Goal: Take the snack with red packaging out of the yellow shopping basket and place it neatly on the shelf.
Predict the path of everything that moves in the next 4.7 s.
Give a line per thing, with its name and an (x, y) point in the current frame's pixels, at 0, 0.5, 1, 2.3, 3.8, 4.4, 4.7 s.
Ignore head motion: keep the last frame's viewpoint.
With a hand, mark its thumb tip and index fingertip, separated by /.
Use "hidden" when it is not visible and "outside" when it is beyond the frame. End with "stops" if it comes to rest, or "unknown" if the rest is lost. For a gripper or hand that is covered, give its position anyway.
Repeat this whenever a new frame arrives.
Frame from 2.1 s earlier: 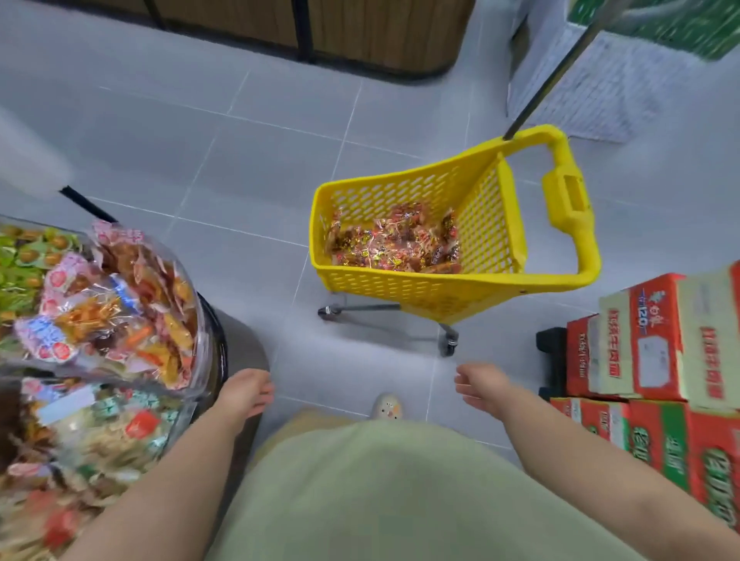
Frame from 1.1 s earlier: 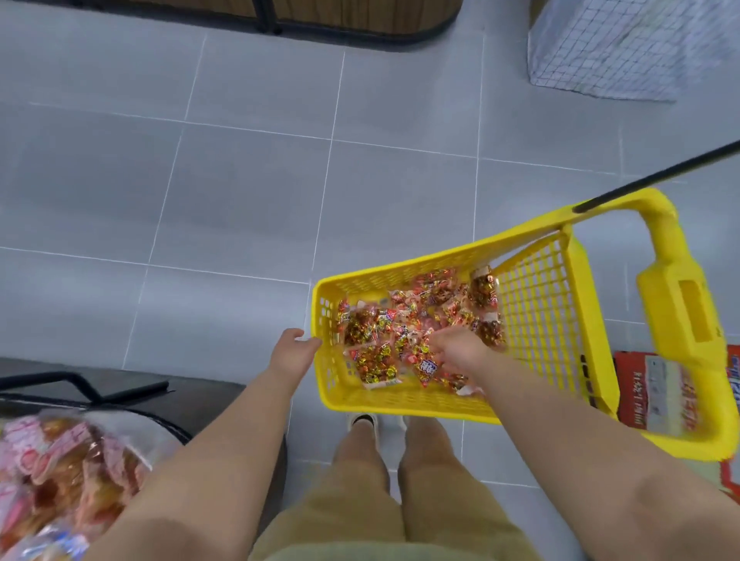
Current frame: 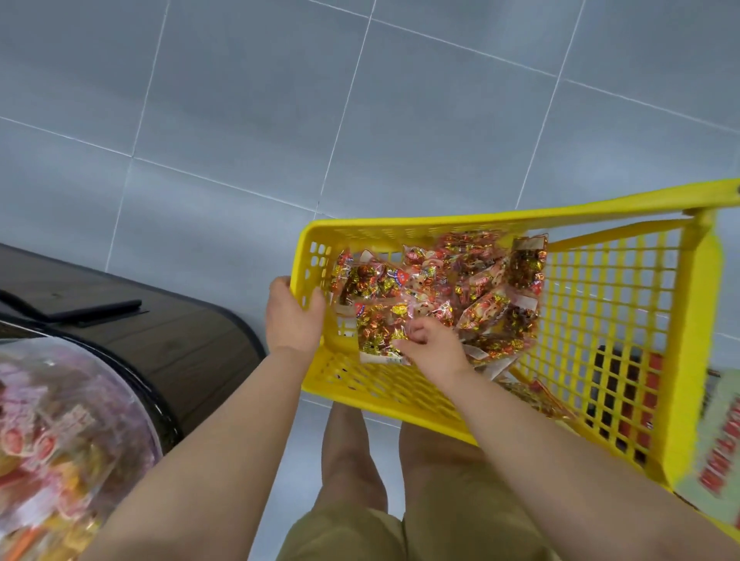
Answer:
red snack packet: (384, 331) (421, 333) (385, 329) hidden hidden hidden hidden
red snack packet: hidden (486, 320) (500, 320) (376, 343) outside outside outside
red snack packet: (482, 281) (482, 281) (482, 281) (477, 275) outside outside outside
left hand: (317, 288)/(301, 285) (423, 314)/(412, 304) (386, 304)/(384, 302) (385, 332)/(367, 308) outside outside outside
right hand: (393, 339)/(405, 329) (484, 304)/(496, 310) (513, 319)/(519, 300) (449, 292)/(507, 264) outside outside outside

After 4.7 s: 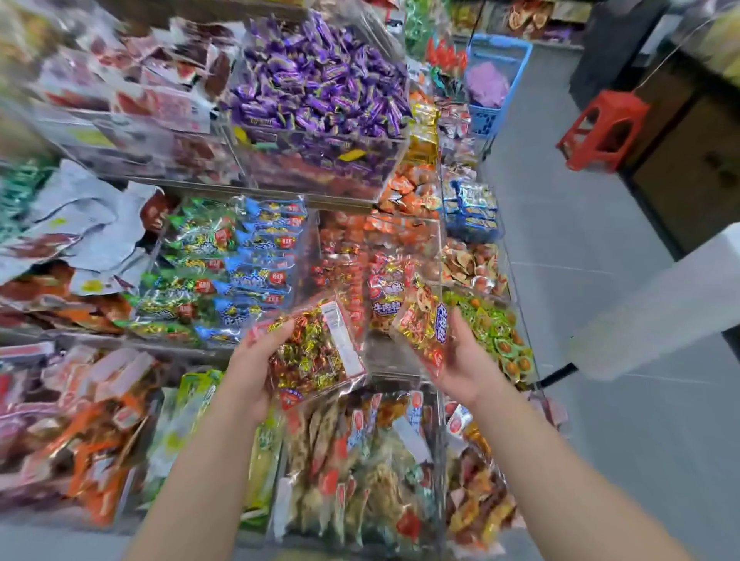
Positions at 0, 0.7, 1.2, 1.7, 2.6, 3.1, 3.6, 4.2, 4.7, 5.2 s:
red snack packet: hidden hidden hidden hidden (311, 312) (325, 307) (303, 303) (306, 304) (334, 294) (353, 298)
red snack packet: (312, 349) (298, 310) (301, 311) (312, 306) (355, 309) (396, 326) (390, 321) (386, 317) hidden hidden
red snack packet: (423, 324) (389, 298) (389, 301) (381, 297) hidden hidden hidden hidden hidden hidden
left hand: (295, 325)/(297, 320) (291, 282)/(287, 280) (290, 285)/(288, 282) (307, 277)/(300, 280) (340, 293)/(335, 291) (339, 282)/(325, 273) (302, 281)/(296, 276) (298, 282)/(299, 280) (316, 268)/(323, 272) (340, 291)/(362, 309)
right hand: (440, 311)/(411, 318) (396, 302)/(394, 278) (400, 327)/(382, 289) (379, 280)/(377, 270) (343, 337)/(332, 316) (385, 322)/(395, 285) (407, 324)/(389, 307) (398, 332)/(383, 300) (392, 258)/(373, 264) (358, 295)/(363, 277)

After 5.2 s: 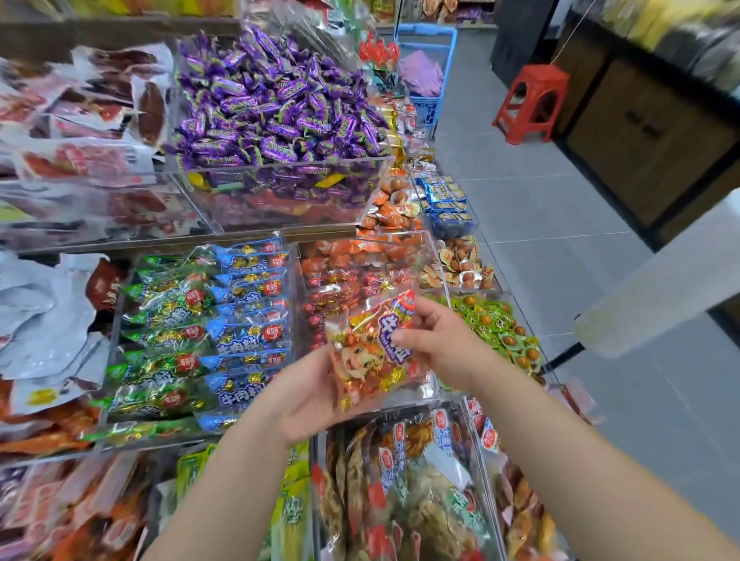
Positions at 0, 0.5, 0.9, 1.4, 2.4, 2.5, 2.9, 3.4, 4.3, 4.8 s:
red snack packet: (373, 346) (412, 351) (396, 369) (392, 358) hidden hidden hidden hidden hidden hidden
left hand: (358, 342)/(383, 353) (315, 344)/(267, 299) (308, 345)/(267, 298) (307, 344)/(267, 296) outside outside outside outside outside outside
right hand: (382, 345)/(380, 321) (407, 339)/(405, 321) (400, 381)/(385, 348) (404, 368)/(384, 332) outside outside outside outside outside outside

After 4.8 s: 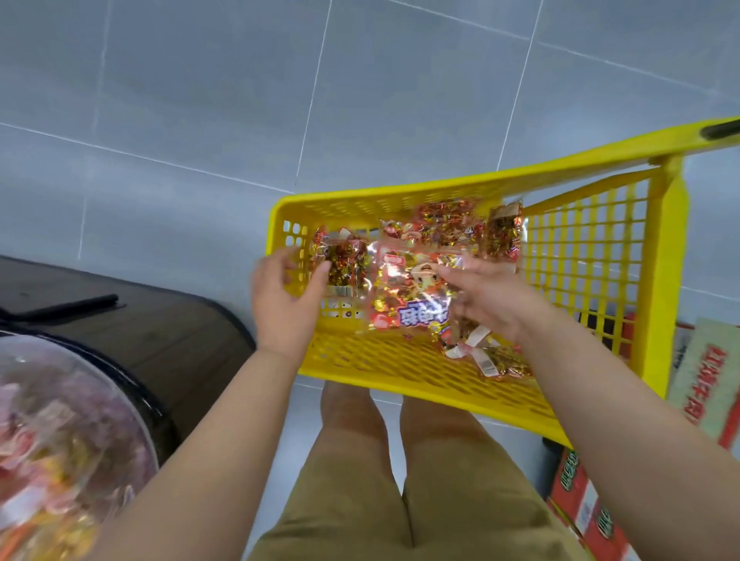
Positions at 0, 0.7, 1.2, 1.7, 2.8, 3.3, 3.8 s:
red snack packet: (414, 287) (333, 306) (333, 299) (319, 272) hidden hidden hidden
red snack packet: hidden (404, 288) (441, 287) (344, 282) (255, 342) outside outside
red snack packet: hidden hidden hidden hidden (427, 315) outside outside
left hand: (328, 264)/(306, 249) (326, 299)/(326, 287) (329, 293)/(324, 276) (336, 264)/(332, 257) (268, 326)/(235, 310) outside outside
right hand: (431, 270)/(439, 270) (402, 306)/(437, 269) (450, 282)/(456, 293) (365, 295)/(368, 297) (439, 328)/(451, 286) outside/(73, 458) outside

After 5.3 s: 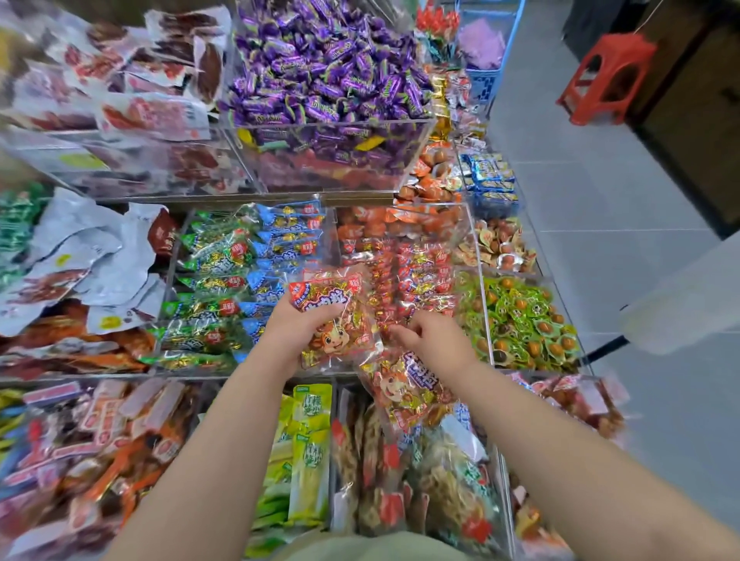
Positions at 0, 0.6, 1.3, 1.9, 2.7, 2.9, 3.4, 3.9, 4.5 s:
red snack packet: hidden hidden hidden (300, 270) (309, 262) (314, 265) (347, 239) (369, 223) (356, 240)
red snack packet: (333, 317) (331, 316) (338, 316) (382, 261) (364, 220) (365, 219) (348, 199) stops
red snack packet: (407, 385) (432, 343) (424, 344) (429, 349) (429, 349) (429, 349) (429, 349) (429, 349) hidden
left hand: (345, 306)/(323, 291) (344, 306)/(318, 291) (350, 309)/(327, 290) (296, 257)/(292, 254) (301, 255)/(300, 253) (299, 250)/(299, 256) (327, 236)/(337, 238) (326, 263)/(298, 233) (330, 276)/(299, 237)
right hand: (392, 321)/(415, 338) (406, 329)/(418, 324) (427, 355)/(419, 349) (393, 253)/(407, 235) (372, 232)/(386, 212) (381, 220)/(409, 211) (362, 271)/(369, 251) (383, 245)/(378, 210) (379, 247)/(390, 244)

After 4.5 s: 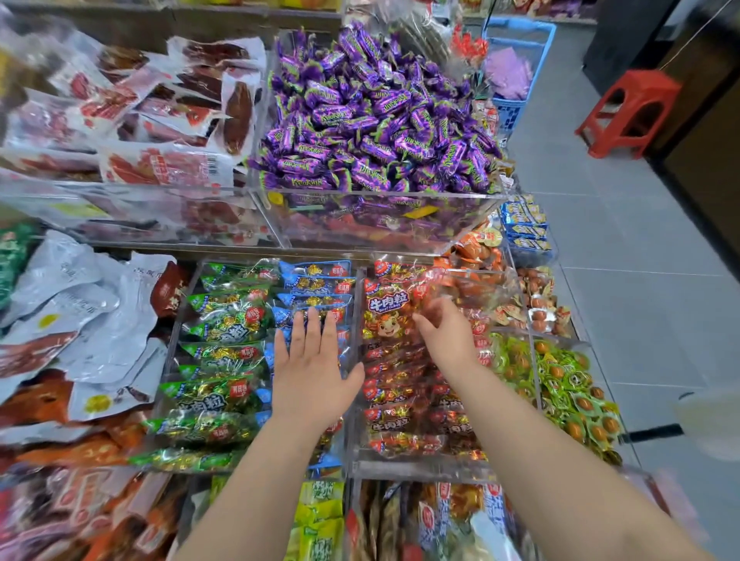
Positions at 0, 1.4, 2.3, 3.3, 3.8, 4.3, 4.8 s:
red snack packet: (391, 312) (418, 349) hidden hidden hidden hidden hidden
left hand: (359, 354)/(324, 304) outside outside outside outside outside outside
right hand: (412, 314)/(423, 309) outside outside outside outside outside outside

